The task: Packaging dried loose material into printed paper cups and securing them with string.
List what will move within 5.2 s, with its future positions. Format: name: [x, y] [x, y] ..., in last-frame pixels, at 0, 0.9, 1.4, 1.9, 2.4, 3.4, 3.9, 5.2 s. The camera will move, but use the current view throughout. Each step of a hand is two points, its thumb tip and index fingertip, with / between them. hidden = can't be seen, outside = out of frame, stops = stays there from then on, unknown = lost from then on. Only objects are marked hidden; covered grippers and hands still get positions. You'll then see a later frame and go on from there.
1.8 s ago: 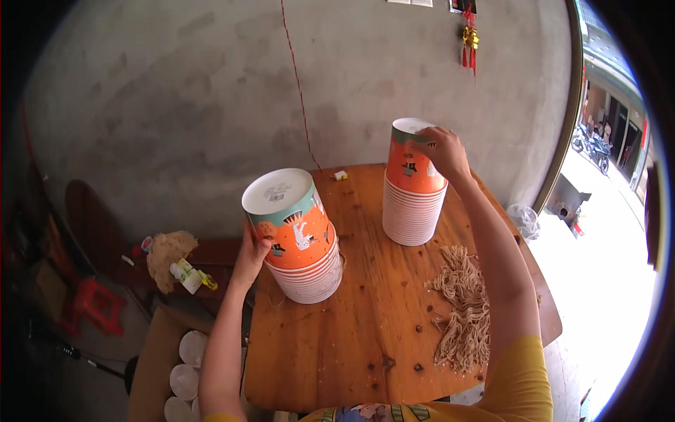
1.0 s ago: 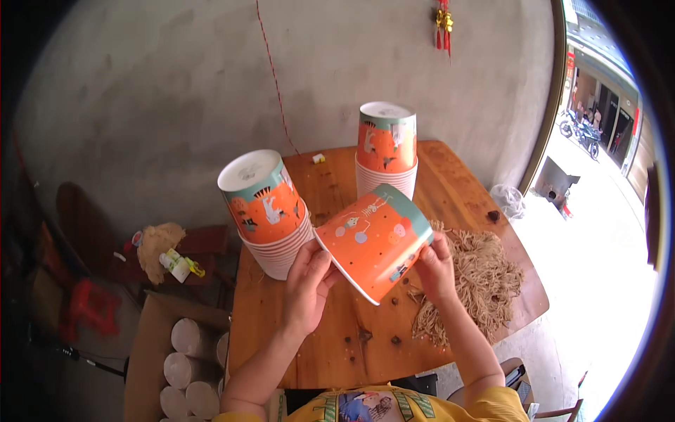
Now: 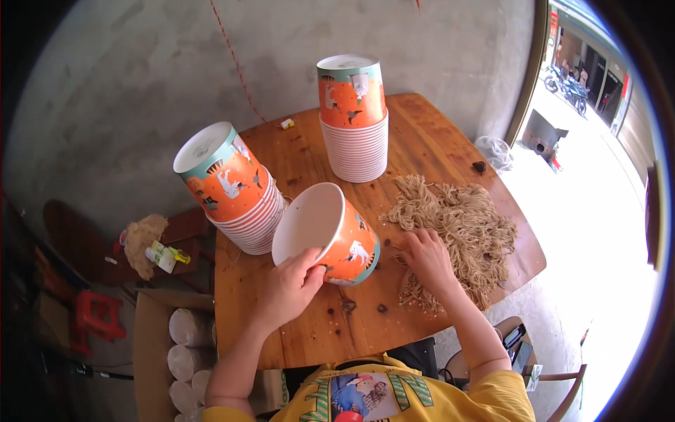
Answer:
orange printed paper cup: [326, 235] [341, 231] [335, 232] [332, 231] [331, 231] [331, 235] [331, 232] [321, 239]
piece of tan string: hidden hidden hidden hidden [395, 257] [347, 307] [367, 263] [365, 258]
left hand: [322, 269]/[323, 247] [354, 261]/[356, 253] [358, 274]/[358, 264] [354, 272]/[354, 258] [358, 272]/[354, 262] [335, 307]/[341, 301] [350, 255]/[355, 245] [356, 255]/[354, 256]
right hand: [404, 247]/[407, 239] [408, 254]/[406, 245] [368, 263]/[376, 254] [408, 248]/[414, 247] [413, 264]/[410, 261] [355, 313]/[356, 309] [364, 269]/[370, 272] [362, 263]/[369, 264]

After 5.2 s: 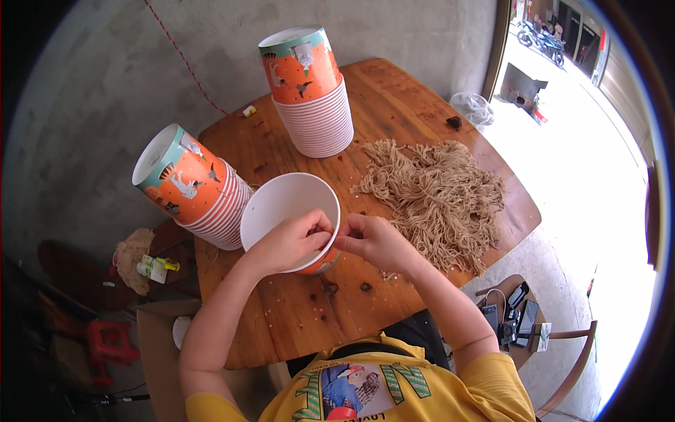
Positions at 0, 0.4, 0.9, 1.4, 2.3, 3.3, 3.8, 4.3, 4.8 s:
orange printed paper cup: [291, 223] [289, 228] [287, 225] [290, 227] [290, 227] [287, 226] [280, 232] [285, 235] [285, 235]
piece of tan string: [339, 236] [341, 234] [343, 244] [346, 264] [343, 248] [330, 235] [315, 246] [324, 224] [322, 230]
left hand: [328, 235]/[327, 237] [324, 233]/[321, 234] [335, 254]/[335, 233] [340, 268]/[333, 266] [315, 249]/[313, 241] [316, 228]/[315, 229] [317, 218]/[322, 223] [317, 227]/[328, 220] [320, 222]/[326, 208]
right hand: [336, 242]/[345, 242] [340, 241]/[347, 241] [345, 247]/[349, 253] [351, 260]/[349, 272] [345, 249]/[350, 250] [336, 236]/[340, 235] [331, 252]/[327, 240] [329, 231]/[326, 225] [327, 255]/[326, 231]

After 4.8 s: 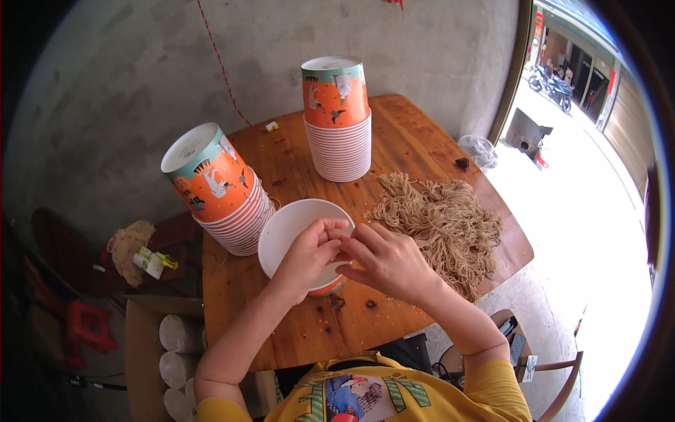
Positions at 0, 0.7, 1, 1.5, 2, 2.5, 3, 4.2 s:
piece of tan string: [342, 245] [336, 246] [335, 245] [341, 256] [353, 241] [353, 255] [366, 253] [344, 256]
left hand: [340, 238]/[346, 227] [333, 243]/[341, 226] [335, 245]/[342, 226] [352, 240]/[352, 242] [351, 249]/[354, 254] [352, 248]/[357, 248] [350, 261]/[349, 247] [341, 264]/[342, 251]
right hand: [345, 268]/[348, 246] [350, 258]/[349, 245] [346, 256]/[345, 242] [350, 256]/[343, 251] [360, 224]/[352, 227] [355, 261]/[366, 256] [382, 248]/[379, 238] [352, 262]/[358, 257]

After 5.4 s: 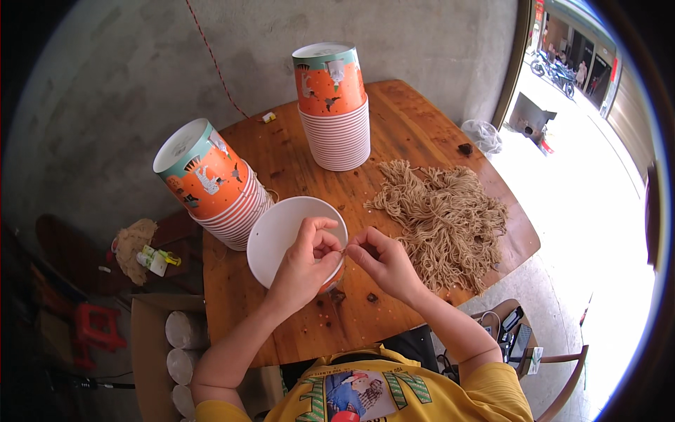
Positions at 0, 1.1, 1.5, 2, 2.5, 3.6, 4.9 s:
piece of tan string: [345, 251] [345, 245] [346, 250] [348, 251] [351, 251] [350, 260] [298, 264]
left hand: [337, 254]/[332, 227] [340, 251]/[330, 228] [339, 251]/[330, 227] [341, 250]/[330, 228] [344, 257]/[341, 233] [338, 255]/[335, 242] [286, 294]/[280, 291]
right hand: [349, 252]/[353, 251] [349, 242]/[349, 246] [354, 252]/[357, 248] [354, 256]/[358, 247] [358, 246]/[358, 248] [365, 263]/[367, 257] [309, 249]/[316, 243]

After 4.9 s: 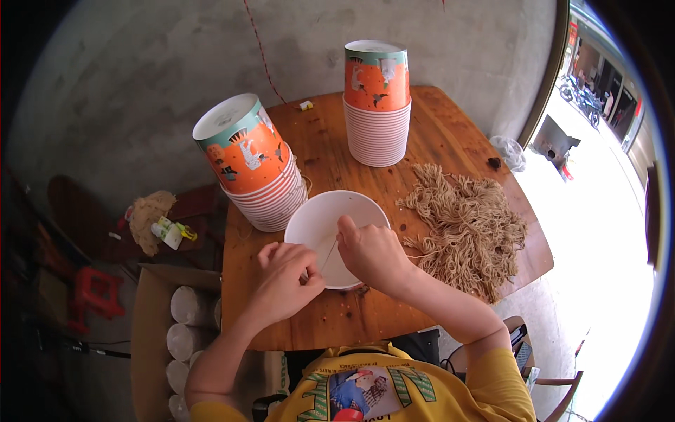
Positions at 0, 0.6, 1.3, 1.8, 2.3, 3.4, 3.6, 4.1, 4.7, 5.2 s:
orange printed paper cup: [336, 239] [334, 240] [336, 236] [338, 238] [381, 245] [330, 220] [325, 223] [320, 224] [326, 219] [325, 218]
piece of tan string: [331, 250] [327, 248] [337, 244] [383, 212] [415, 241] [376, 219] [360, 224] [336, 219] [335, 208] [336, 208]
left hand: [315, 279]/[309, 274] [311, 292]/[316, 283] [303, 284]/[307, 276] [289, 243]/[289, 240] [337, 262]/[347, 257] [347, 258]/[357, 227] [340, 260]/[348, 231] [314, 258]/[327, 220] [323, 256]/[335, 221] [329, 256]/[339, 222]
right hand: [343, 237]/[350, 232] [336, 236]/[346, 232] [358, 219]/[352, 220] [493, 196]/[488, 187] [442, 206]/[436, 215] [409, 251]/[403, 249] [373, 265]/[372, 264] [354, 256]/[355, 257] [339, 257]/[342, 259] [343, 255]/[345, 257]

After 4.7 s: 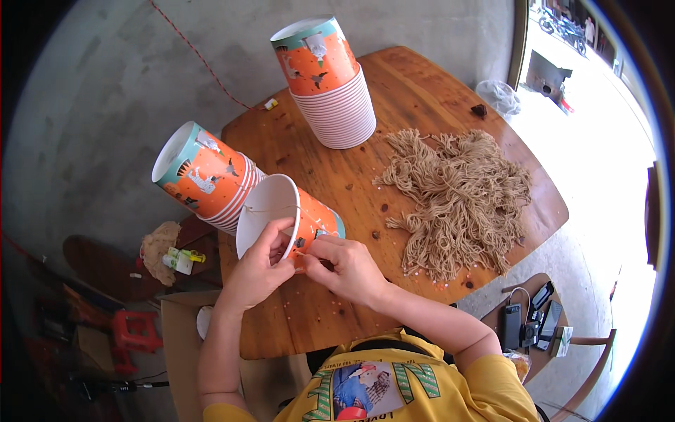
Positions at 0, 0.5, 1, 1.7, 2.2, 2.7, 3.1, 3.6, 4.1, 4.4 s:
piece of tan string: [294, 210] [297, 210] [306, 210] [326, 208] [314, 203] [319, 209] [318, 206] [270, 220] [305, 211] [291, 215]
left hand: [294, 261]/[299, 223] [301, 260]/[305, 222] [310, 259]/[316, 230] [316, 236]/[315, 240] [313, 217]/[316, 219] [328, 227]/[331, 227] [317, 214]/[320, 215] [332, 217]/[336, 221] [336, 218]/[349, 227] [335, 214]/[344, 226]
right hand: [308, 260]/[314, 260] [313, 257]/[318, 258] [323, 253]/[326, 256] [347, 242]/[347, 242] [328, 231]/[331, 229] [334, 218]/[331, 212] [334, 214]/[334, 203] [336, 223]/[327, 217] [341, 202]/[337, 199] [350, 225]/[350, 215]

